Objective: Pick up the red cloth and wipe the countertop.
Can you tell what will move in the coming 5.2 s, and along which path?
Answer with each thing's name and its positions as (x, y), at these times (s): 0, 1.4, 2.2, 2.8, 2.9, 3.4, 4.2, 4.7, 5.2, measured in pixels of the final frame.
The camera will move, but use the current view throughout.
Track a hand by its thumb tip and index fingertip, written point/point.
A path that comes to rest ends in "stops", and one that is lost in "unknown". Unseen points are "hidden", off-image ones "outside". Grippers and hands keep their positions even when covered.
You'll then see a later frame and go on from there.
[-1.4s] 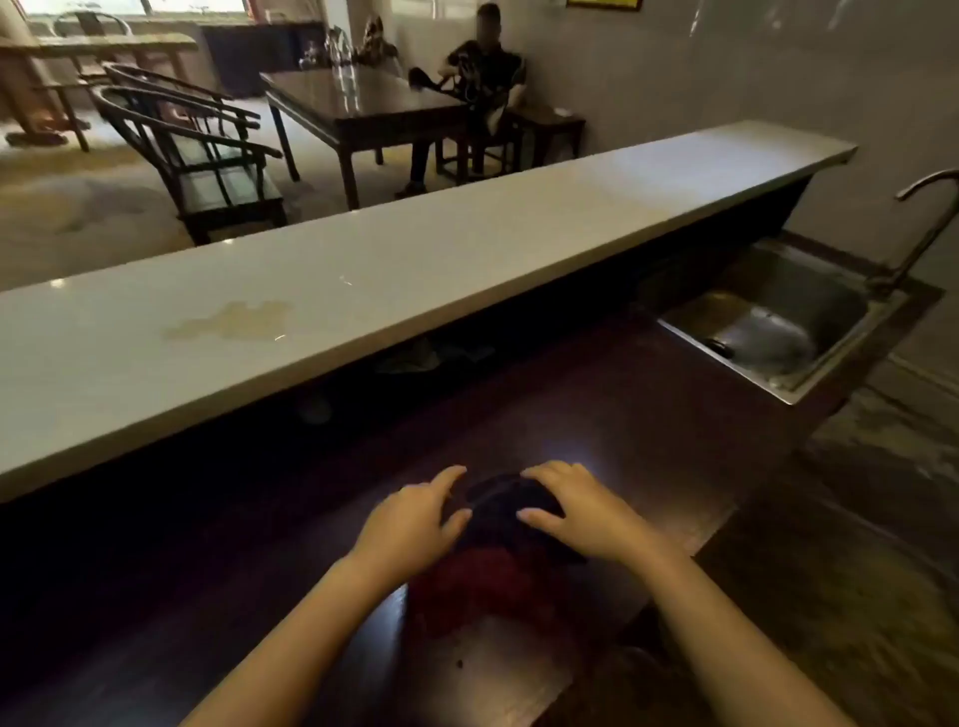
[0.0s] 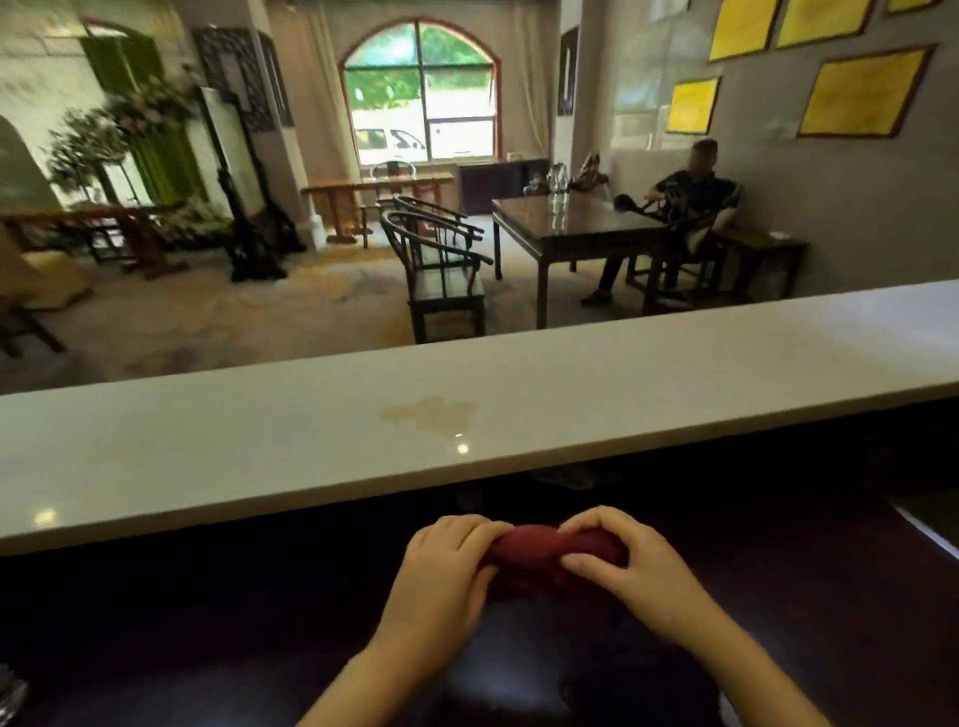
red cloth: (539, 550) (418, 407) (479, 403) (395, 392) (416, 390) (499, 406) (382, 409) (399, 437) (535, 491)
left hand: (495, 564)/(516, 524) (376, 406)/(364, 374) (354, 423)/(339, 394) (355, 425)/(340, 393) (353, 425)/(339, 394) (355, 425)/(340, 395) (369, 404)/(376, 368) (398, 416)/(401, 409) (525, 449)/(520, 445)
right hand: (563, 563)/(559, 540) (398, 428)/(382, 396) (467, 403)/(463, 377) (368, 392)/(375, 368) (394, 387)/(401, 363) (479, 399)/(492, 373) (399, 414)/(421, 401) (427, 407)/(419, 410) (570, 445)/(555, 435)

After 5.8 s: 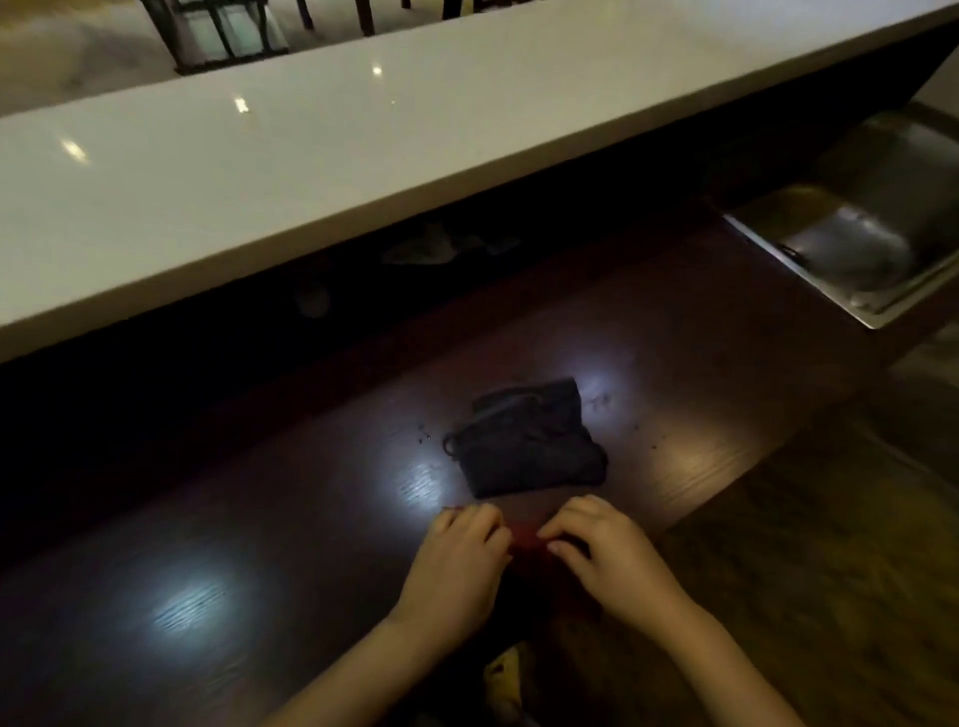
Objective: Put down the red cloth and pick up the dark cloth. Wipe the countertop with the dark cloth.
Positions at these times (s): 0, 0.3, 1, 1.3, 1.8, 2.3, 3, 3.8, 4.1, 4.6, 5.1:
red cloth: (527, 552) (543, 568) (518, 555) stops
dark navy cloth: (527, 439) (527, 439) (513, 395) (408, 243) (175, 119) (240, 202) (178, 209) (265, 209) (189, 213) (278, 130) (250, 169)
left hand: (510, 569)/(507, 560) (528, 532)/(517, 520) (489, 397)/(489, 362) (360, 260)/(366, 217) (33, 74)/(56, 45) (178, 222)/(177, 177) outside outside outside outside outside
right hand: (551, 546)/(539, 540) (539, 528)/(530, 505) (536, 371)/(519, 350) (436, 220)/(411, 203) (148, 34)/(116, 30) (227, 181)/(215, 184) (47, 222)/(30, 187) (133, 208)/(140, 165) (44, 211)/(56, 172) (169, 113)/(190, 92) (116, 152)/(146, 122)

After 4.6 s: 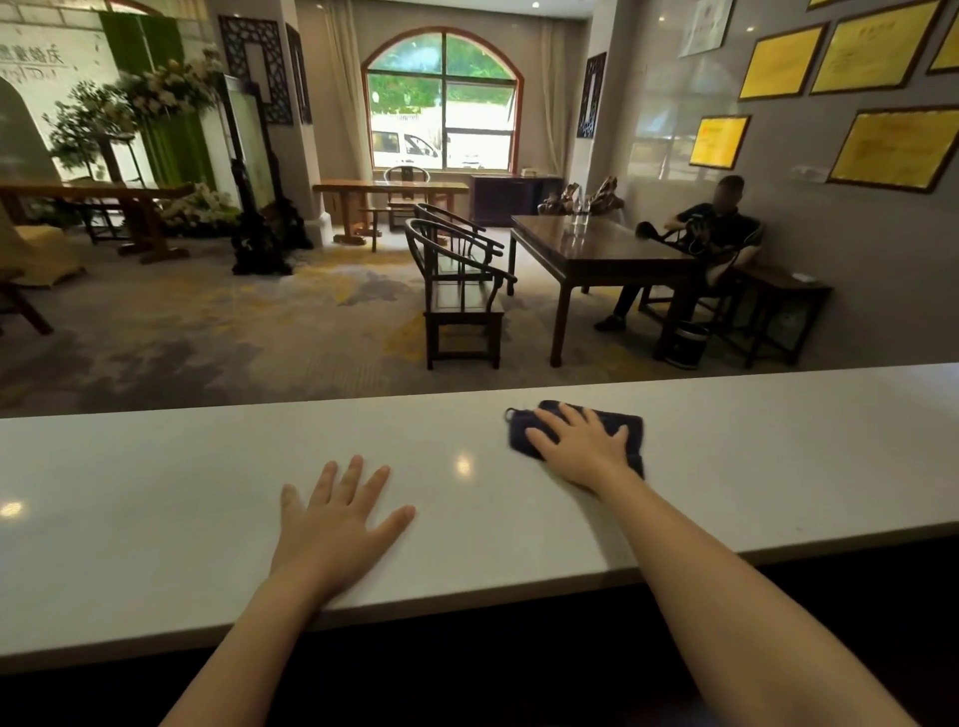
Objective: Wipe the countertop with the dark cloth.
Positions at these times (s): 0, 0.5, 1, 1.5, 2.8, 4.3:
dark navy cloth: (578, 438) (561, 471) (469, 485) (571, 488) (477, 518) outside
left hand: (404, 506)/(384, 458) (407, 506)/(384, 460) (408, 507)/(386, 457) (407, 508)/(384, 461) (466, 572)/(461, 493) outside
right hand: (531, 428)/(537, 408) (505, 458)/(515, 431) (411, 478)/(423, 447) (516, 473)/(525, 444) (473, 545)/(484, 522) outside

